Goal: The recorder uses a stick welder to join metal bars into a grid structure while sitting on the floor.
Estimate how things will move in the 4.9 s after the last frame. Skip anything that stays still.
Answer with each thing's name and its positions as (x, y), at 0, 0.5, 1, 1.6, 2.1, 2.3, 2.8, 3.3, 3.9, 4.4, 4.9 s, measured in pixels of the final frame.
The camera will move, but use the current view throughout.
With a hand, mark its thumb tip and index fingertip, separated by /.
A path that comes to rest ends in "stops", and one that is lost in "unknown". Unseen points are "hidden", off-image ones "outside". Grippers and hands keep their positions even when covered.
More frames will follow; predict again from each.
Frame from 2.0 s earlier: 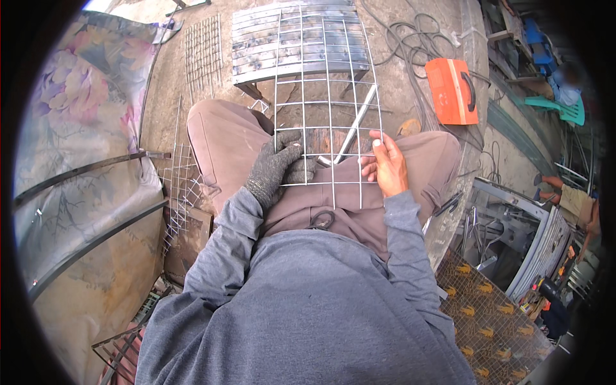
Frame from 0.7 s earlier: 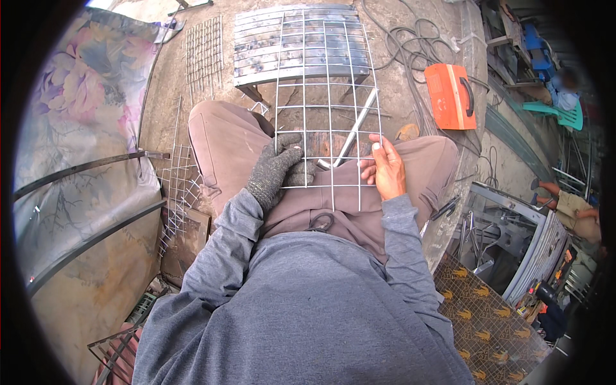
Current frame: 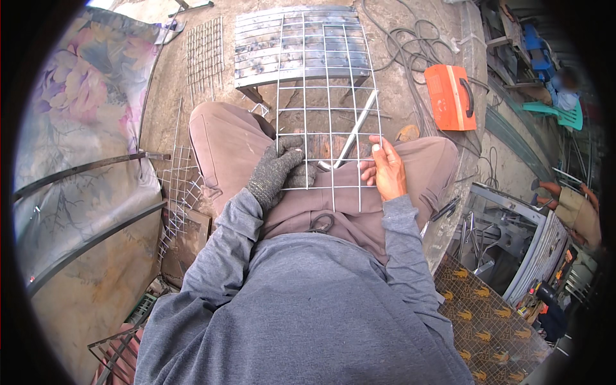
narrow wire mesh strip with protruding prongs: (294, 96) (293, 96) (293, 95) (294, 94) (290, 94) (290, 91) (292, 94) (303, 105) (305, 108) (315, 106) (313, 102)
wide wire mesh panel with three long bars: (355, 109) (355, 107) (356, 107) (356, 108) (353, 108) (353, 109) (345, 108) (341, 109) (342, 109) (352, 99) outside
left hand: (302, 152)/(306, 144) (302, 151)/(306, 142) (304, 150)/(308, 142) (301, 151)/(307, 146) (301, 149)/(305, 142) (298, 146)/(304, 137) (303, 151)/(306, 139) (319, 167)/(316, 144) (327, 176)/(319, 154) (332, 171)/(325, 150) outside
right hand: (375, 146)/(370, 139) (377, 146)/(370, 138) (379, 146)/(371, 139) (379, 147)/(371, 139) (376, 145)/(369, 138) (374, 145)/(368, 138) (367, 145)/(358, 137) (359, 148)/(358, 138) (327, 109)/(331, 97) (326, 86)/(335, 73) (368, 8)/outside

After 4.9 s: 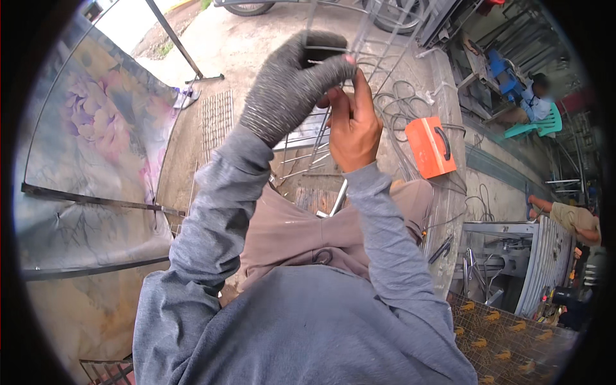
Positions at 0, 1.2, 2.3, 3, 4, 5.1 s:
narrow wire mesh strip with protruding prongs: (304, 156) (302, 134) (276, 126) (270, 127) stops
wide wire mesh panel with three long bars: (371, 43) (316, 115) (303, 108) (302, 112) (298, 105) (305, 109)
left hand: (351, 73)/(333, 52) (305, 120)/(320, 114) (277, 136)/(282, 127) (288, 171)/(282, 166) (289, 172)/(283, 172) (286, 164)/(287, 153)
right hand: (330, 92)/(345, 68) (381, 183)/(377, 179) (340, 155)/(340, 146) (327, 156)/(327, 150) (324, 155)/(325, 151) (325, 145)/(326, 141)

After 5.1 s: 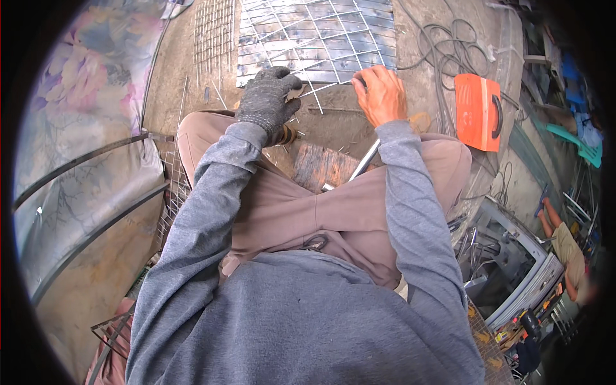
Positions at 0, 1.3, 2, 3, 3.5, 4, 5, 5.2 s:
narrow wire mesh strip with protruding prongs: (274, 40) (280, 41) (274, 38) (254, 46) outside (282, 97) (391, 117) (392, 129)
wide wire mesh panel with three long bars: (335, 31) (334, 38) (334, 32) (332, 7) stops
left hand: (294, 101)/(297, 85) (296, 102)/(296, 89) (288, 68)/(279, 45) (250, 57)/(247, 32) (211, 19)/outside (276, 70)/(297, 54) (157, 73)/(178, 81) (152, 80)/(182, 90)
right hand: (356, 83)/(359, 80) (353, 79)/(356, 78) (355, 80)/(359, 78) (378, 94)/(379, 86) (378, 117)/(379, 107) (279, 191)/(325, 133) (501, 193)/(513, 181) (491, 194)/(506, 185)

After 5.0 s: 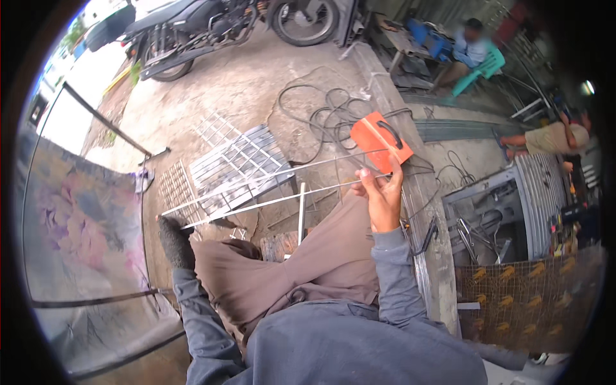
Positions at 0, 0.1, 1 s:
narrow wire mesh strip with protruding prongs: (274, 188) (280, 193) (264, 211)
left hand: (160, 216)/(173, 221) (159, 219)/(177, 225) (158, 244)/(177, 238)
right hand: (366, 171)/(382, 157) (370, 178)/(387, 164) (368, 157)/(362, 171)

